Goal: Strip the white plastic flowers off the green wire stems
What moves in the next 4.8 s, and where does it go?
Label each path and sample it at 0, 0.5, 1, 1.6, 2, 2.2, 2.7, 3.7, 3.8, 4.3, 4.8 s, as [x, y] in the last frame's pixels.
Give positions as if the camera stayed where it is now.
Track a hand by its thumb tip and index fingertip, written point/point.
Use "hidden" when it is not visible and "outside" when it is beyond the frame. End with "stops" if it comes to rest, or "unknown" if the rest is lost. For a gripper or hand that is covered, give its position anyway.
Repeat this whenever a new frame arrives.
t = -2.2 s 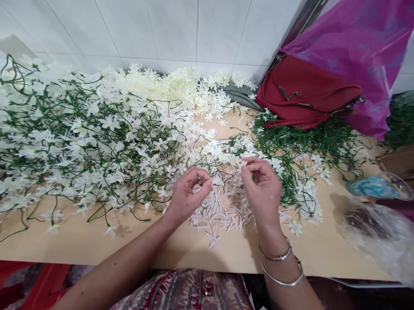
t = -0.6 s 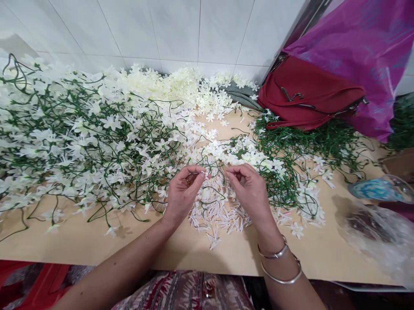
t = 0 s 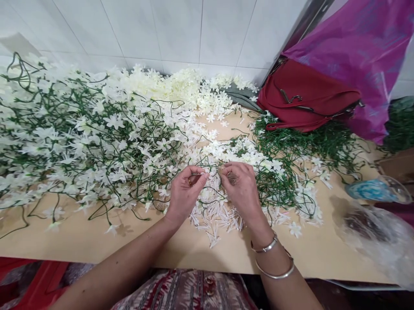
small white plastic flower: [206, 171] [207, 173] [206, 171] [211, 174] [218, 175] [216, 174] [249, 168] [250, 164] [248, 165] [242, 166] [245, 165]
left hand: [209, 174]/[205, 173] [210, 174]/[206, 171] [207, 173]/[207, 171] [211, 174]/[211, 175] [214, 179]/[216, 178] [214, 177]/[215, 178] [205, 174]/[208, 169] [224, 156]/[226, 154] [221, 156]/[225, 156] [228, 181]/[229, 182] [233, 198]/[231, 193]
right hand: [224, 173]/[221, 174] [222, 174]/[218, 173] [229, 176]/[226, 179] [214, 177]/[218, 180] [216, 177]/[222, 169] [217, 176]/[216, 172] [251, 163]/[253, 167] [251, 161]/[253, 166] [249, 161]/[251, 165] [243, 163]/[245, 165] [245, 163]/[246, 165]

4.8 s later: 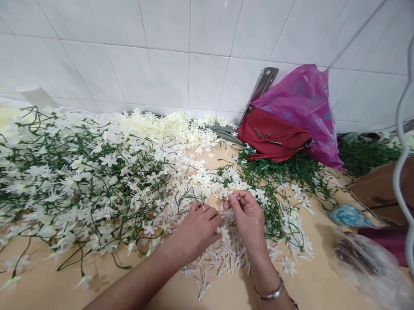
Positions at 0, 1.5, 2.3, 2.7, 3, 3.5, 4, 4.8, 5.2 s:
small white plastic flower: [230, 196] [233, 195] [237, 194] [237, 194] [230, 197] [233, 195] [236, 194] [228, 201] [220, 209]
green wire stem: hidden hidden hidden hidden [219, 182] [217, 173] [200, 197] [205, 208] [202, 220]
left hand: [222, 232]/[220, 227] [216, 213]/[216, 206] [199, 196]/[204, 191] [204, 200]/[210, 194] [212, 188]/[217, 180] [206, 176]/[208, 176] [193, 178]/[197, 171] [204, 196]/[204, 193] [209, 210]/[209, 210]
right hand: [229, 194]/[231, 196] [234, 193]/[237, 195] [237, 193]/[240, 195] [239, 194]/[240, 196] [233, 196]/[232, 198] [235, 196]/[235, 196] [235, 194]/[238, 195] [227, 200]/[230, 199] [219, 208]/[220, 205]

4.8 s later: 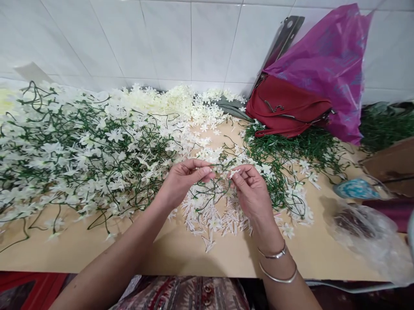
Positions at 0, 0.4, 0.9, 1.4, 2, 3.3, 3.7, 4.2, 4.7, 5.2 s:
small white plastic flower: [233, 173] [225, 180] [221, 185] [217, 184] [218, 182] [216, 183] [214, 183] hidden hidden hidden
green wire stem: [210, 179] [208, 190] [206, 192] [205, 197] [206, 198] [205, 199] [204, 199] [203, 192] [206, 190] [206, 192]
left hand: [210, 169]/[209, 166] [214, 181]/[215, 182] [214, 184]/[214, 186] [214, 185]/[212, 186] [215, 184]/[214, 187] [212, 183]/[212, 186] [212, 183]/[211, 188] [196, 171]/[194, 170] [204, 178]/[208, 168] [213, 183]/[216, 175]
right hand: [232, 172]/[235, 171] [224, 179]/[225, 177] [220, 184]/[221, 185] [215, 183]/[220, 184] [216, 180]/[219, 182] [215, 181]/[217, 182] [212, 180]/[216, 184] [227, 175]/[228, 175] [230, 181]/[232, 185] [228, 180]/[232, 183]

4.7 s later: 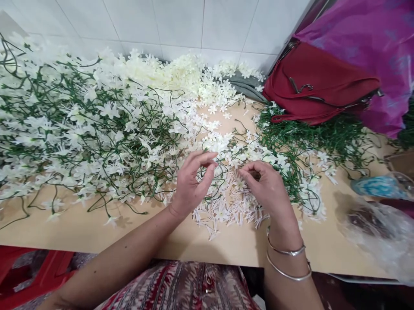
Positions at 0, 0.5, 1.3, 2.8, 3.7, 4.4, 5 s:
white star-shaped plastic flower: hidden [223, 170] [215, 162] [222, 165] [223, 166] [230, 169] [228, 168]
left hand: [213, 166]/[218, 156] [222, 172]/[227, 163] [212, 163]/[212, 158] [222, 168]/[220, 166] [221, 170]/[223, 169] [224, 175]/[226, 165] [221, 173]/[222, 172]
right hand: [240, 170]/[242, 175] [239, 170]/[243, 173] [231, 174]/[232, 174] [227, 167]/[226, 168] [225, 168]/[228, 170] [232, 171]/[246, 173] [228, 171]/[233, 177]

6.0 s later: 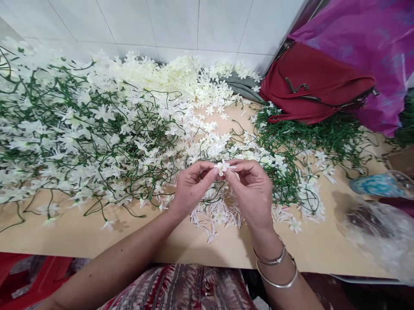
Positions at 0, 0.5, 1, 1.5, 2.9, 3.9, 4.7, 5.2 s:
green wire stem: [213, 186] [211, 185] [209, 186] [210, 186] [212, 186] [202, 180] [212, 180] [208, 182]
white star-shaped plastic flower: [222, 167] [214, 163] [215, 168] [220, 167] [220, 169] [208, 199] [227, 184] [237, 174]
left hand: [219, 171]/[220, 170] [213, 163]/[209, 168] [216, 168]/[213, 171] [219, 171]/[218, 171] [220, 170]/[220, 171] [196, 163]/[192, 157] [217, 181]/[239, 169] [217, 172]/[224, 167]
right hand: [226, 171]/[232, 172] [234, 166]/[242, 161] [223, 170]/[223, 171] [223, 172]/[226, 177] [224, 172]/[226, 178] [204, 195]/[209, 197] [225, 183]/[228, 184] [235, 174]/[236, 175]

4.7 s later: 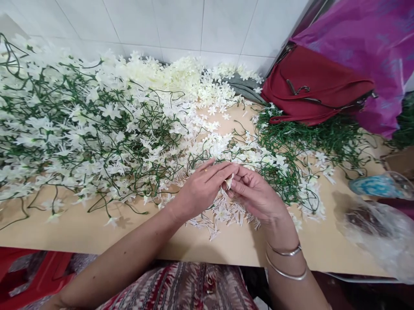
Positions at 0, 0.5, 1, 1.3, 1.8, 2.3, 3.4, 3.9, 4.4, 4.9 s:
green wire stem: [215, 178] [211, 180] [214, 184] [214, 185] [211, 188] [211, 188] [119, 89] hidden hidden hidden
white star-shaped plastic flower: [230, 182] [239, 173] [236, 176] [235, 178] [227, 176] [225, 176] [104, 72] hidden hidden hidden
thin green wire stem: hidden hidden hidden hidden hidden hidden [235, 178] [231, 176] [229, 161] [220, 161]
left hand: [220, 180]/[242, 167] [220, 170]/[227, 165] [223, 176]/[232, 170] [222, 177]/[229, 173] [220, 178]/[223, 179] [219, 178]/[223, 178] [153, 107]/[145, 93] [130, 132]/[126, 159] [221, 159]/[227, 155] [207, 163]/[221, 158]
right hand: [228, 181]/[231, 182] [238, 172]/[239, 173] [235, 176]/[237, 176] [233, 178]/[234, 178] [225, 177]/[227, 180] [222, 177]/[226, 179] [242, 185]/[242, 190] [237, 170]/[238, 174] [234, 163]/[231, 163] [229, 164]/[222, 164]

